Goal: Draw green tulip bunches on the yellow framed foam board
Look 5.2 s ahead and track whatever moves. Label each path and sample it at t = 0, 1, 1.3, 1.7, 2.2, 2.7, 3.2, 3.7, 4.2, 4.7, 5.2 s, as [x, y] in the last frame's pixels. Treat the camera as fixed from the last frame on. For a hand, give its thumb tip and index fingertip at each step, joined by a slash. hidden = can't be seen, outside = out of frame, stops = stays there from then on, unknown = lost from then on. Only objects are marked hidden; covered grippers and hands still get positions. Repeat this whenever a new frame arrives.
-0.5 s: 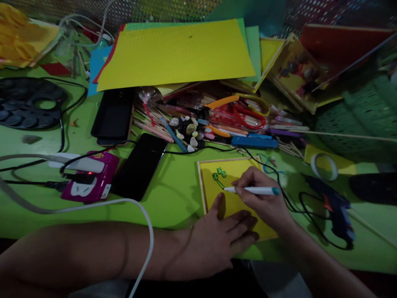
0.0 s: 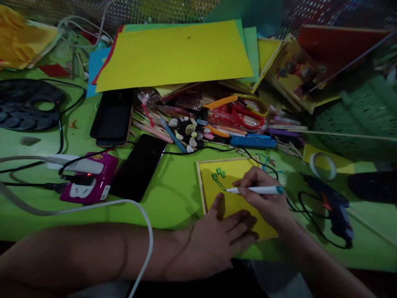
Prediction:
white marker with teal end: [256, 190] [255, 190] [255, 192] [266, 179] [263, 173] [250, 177] stops
right hand: [237, 187]/[246, 190] [237, 188]/[245, 190] [238, 189]/[246, 191] [252, 174]/[251, 171] [249, 172]/[247, 167] [235, 176]/[240, 176] [234, 175]/[239, 176] stops

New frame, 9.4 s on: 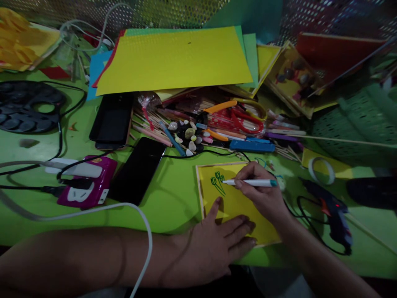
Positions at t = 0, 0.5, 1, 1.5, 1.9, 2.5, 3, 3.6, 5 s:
right hand: [235, 179]/[241, 183] [234, 181]/[240, 184] [235, 183]/[242, 186] [236, 188]/[243, 190] [238, 179]/[244, 181] [235, 180]/[243, 182] [235, 179]/[241, 182] [235, 179]/[242, 182] [239, 179]/[245, 181]

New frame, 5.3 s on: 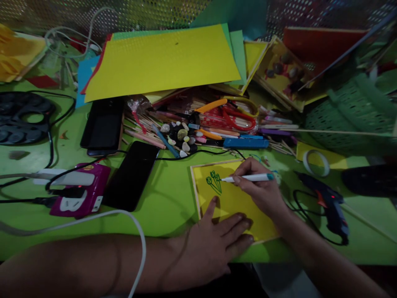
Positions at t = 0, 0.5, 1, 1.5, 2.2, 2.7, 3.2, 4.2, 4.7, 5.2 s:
white marker with teal end: [248, 178] [248, 178] [247, 183] [247, 186] [247, 178] [248, 178] [247, 183] [245, 186] [243, 185] [242, 184]
right hand: [233, 177]/[238, 178] [232, 177]/[238, 179] [233, 183]/[240, 184] [232, 186]/[240, 187] [232, 176]/[239, 179] [232, 176]/[239, 178] [229, 183]/[235, 183] [228, 185]/[233, 188] [226, 184]/[230, 186] [225, 183]/[229, 185]

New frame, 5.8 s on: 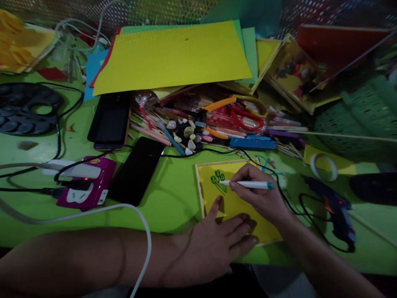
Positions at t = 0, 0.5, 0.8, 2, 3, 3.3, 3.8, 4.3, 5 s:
white marker with teal end: [247, 184] [249, 185] [250, 185] [254, 184] [258, 188] [256, 189] [256, 191] stops
right hand: [230, 182]/[235, 184] [232, 183]/[236, 185] [232, 183]/[238, 186] [236, 181]/[241, 183] [239, 188]/[245, 188] [237, 188]/[244, 189] [238, 190]/[244, 191] [238, 191]/[244, 192] [236, 193]/[242, 194]

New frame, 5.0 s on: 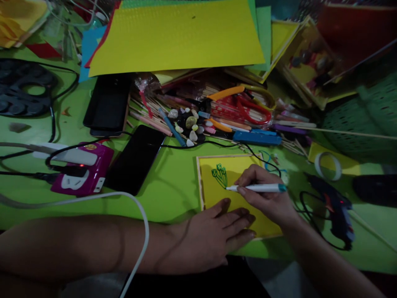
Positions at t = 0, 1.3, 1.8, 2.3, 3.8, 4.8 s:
white marker with teal end: [256, 188] [252, 187] [246, 187] [240, 187] [247, 190] [254, 188]
right hand: [237, 187]/[243, 189] [233, 184]/[239, 186] [228, 186]/[232, 186] [223, 186]/[226, 186] [229, 190]/[234, 192] [236, 187]/[241, 191]

